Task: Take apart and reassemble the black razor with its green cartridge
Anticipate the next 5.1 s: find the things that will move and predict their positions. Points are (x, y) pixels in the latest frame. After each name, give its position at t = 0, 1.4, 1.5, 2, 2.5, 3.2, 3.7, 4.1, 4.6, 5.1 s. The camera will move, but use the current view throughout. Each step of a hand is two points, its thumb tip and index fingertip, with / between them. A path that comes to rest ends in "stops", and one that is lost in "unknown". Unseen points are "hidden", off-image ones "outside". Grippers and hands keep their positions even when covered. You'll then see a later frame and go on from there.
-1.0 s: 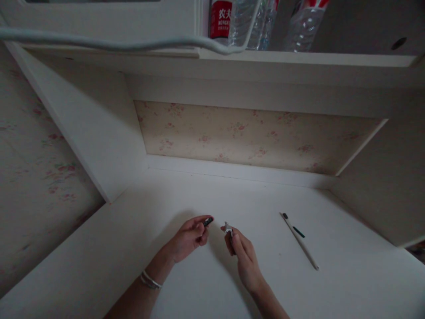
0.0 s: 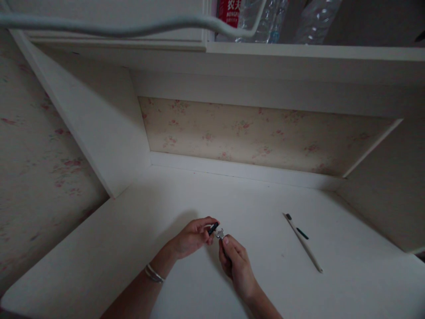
black and silver razor handle: (225, 253) (224, 245) (224, 246) (225, 246) (225, 248) (221, 252) (225, 254) (224, 242) (220, 242) (220, 243)
green and black razor cartridge: (213, 228) (215, 231) (216, 231) (216, 233) (214, 232) (212, 235) (213, 231) (217, 222) stops
left hand: (210, 236)/(219, 226) (212, 241)/(219, 234) (213, 242)/(219, 236) (215, 243)/(218, 239) (212, 243)/(218, 240) (212, 244)/(216, 245) (209, 237)/(216, 226) (212, 226)/(214, 223) (215, 226)/(217, 221) (215, 225)/(218, 222)
right hand: (223, 238)/(220, 254) (221, 239)/(220, 255) (221, 239)/(220, 255) (221, 239)/(218, 254) (221, 236)/(219, 251) (220, 238)/(214, 254) (219, 242)/(212, 247) (222, 231)/(215, 239) (219, 231)/(211, 230) (217, 232)/(211, 227)

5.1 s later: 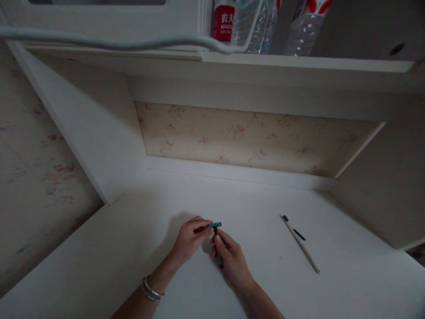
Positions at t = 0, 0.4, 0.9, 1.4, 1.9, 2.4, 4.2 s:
black and silver razor handle: (218, 247) (221, 243) (227, 237) (241, 231) (284, 229) (285, 229) (287, 236)
green and black razor cartridge: (215, 224) (220, 223) (228, 219) (244, 214) (278, 216) stops
left hand: (213, 229)/(216, 226) (214, 230)/(215, 220) (217, 234)/(219, 237) (216, 237)/(218, 240) (217, 240)/(219, 242) (217, 243)/(219, 245) (212, 240)/(219, 245)
right hand: (216, 236)/(209, 232) (216, 239)/(215, 229) (221, 234)/(222, 225) (238, 227)/(238, 221) (281, 230)/(279, 229) (286, 231)/(282, 231) unknown

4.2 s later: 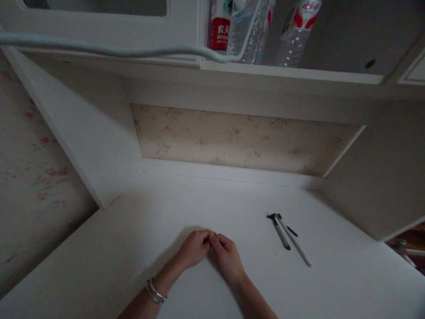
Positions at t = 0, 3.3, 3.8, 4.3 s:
left hand: (210, 240)/(217, 245) (210, 252)/(216, 252) (210, 252)/(217, 252) unknown

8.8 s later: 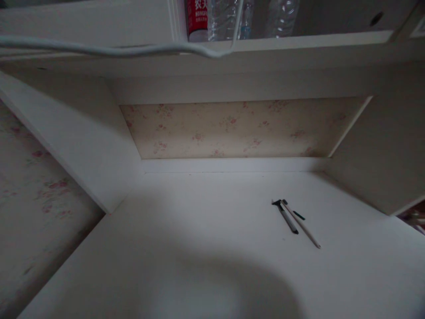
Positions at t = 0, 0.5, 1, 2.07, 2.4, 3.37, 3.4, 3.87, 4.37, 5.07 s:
black and silver razor handle: (287, 218) (287, 218) (287, 218) (287, 218) (287, 212) (210, 224) (209, 225) (161, 207) (160, 203) (159, 207)
green and black razor cartridge: (276, 202) (276, 202) (276, 202) (276, 202) (278, 202) (205, 209) (205, 208) (162, 191) (162, 194) (165, 195)
white toothbrush with dark bristles: (301, 225) (301, 225) (301, 225) (301, 225) (301, 225) (301, 225) (301, 225) (293, 214) (293, 217) (191, 228)

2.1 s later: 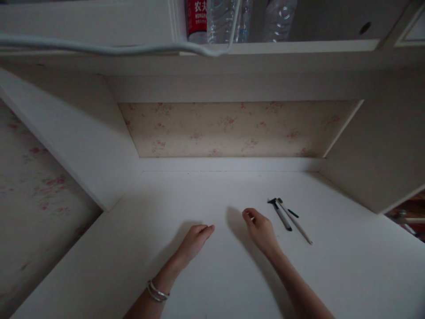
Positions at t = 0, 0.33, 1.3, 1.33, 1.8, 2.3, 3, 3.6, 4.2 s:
black and silver razor handle: (282, 215) (281, 210) (206, 222) (206, 222) (158, 206) (157, 202) (156, 206) stops
green and black razor cartridge: (272, 200) (273, 200) (202, 207) (201, 206) (159, 190) (159, 193) stops
white toothbrush with dark bristles: (296, 222) (296, 222) (296, 222) (296, 222) (286, 211) (286, 214) (190, 222) (199, 226) (171, 213)
left hand: (214, 225)/(205, 240) (216, 227)/(205, 240) (213, 221)/(214, 226) (211, 220)/(212, 225) (162, 202)/(162, 207) (158, 203)/(157, 204) (175, 212)/(176, 215) (202, 235)/(200, 241) (174, 217)/(175, 219)
right hand: (240, 214)/(237, 217) (279, 210)/(284, 209) (209, 227)/(207, 230) (208, 228)/(206, 230) (280, 210)/(282, 211) (290, 219)/(290, 222) (192, 223)/(196, 232) (200, 223)/(203, 235) (283, 206)/(283, 203)

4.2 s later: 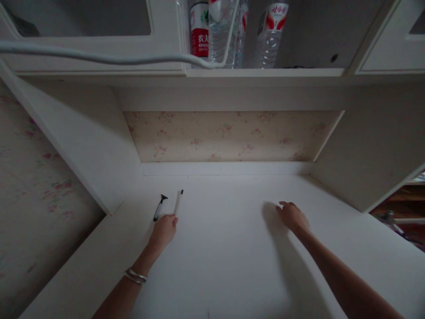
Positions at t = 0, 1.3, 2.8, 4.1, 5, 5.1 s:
white toothbrush with dark bristles: (175, 214) (165, 213) (168, 210) stops
left hand: (176, 219)/(177, 221) (167, 217)/(170, 218) (218, 222)/(220, 239) (222, 227)/(221, 242) stops
right hand: (278, 207)/(278, 204) (182, 204)/(181, 206) (216, 242)/(215, 245) (218, 246)/(217, 249) stops

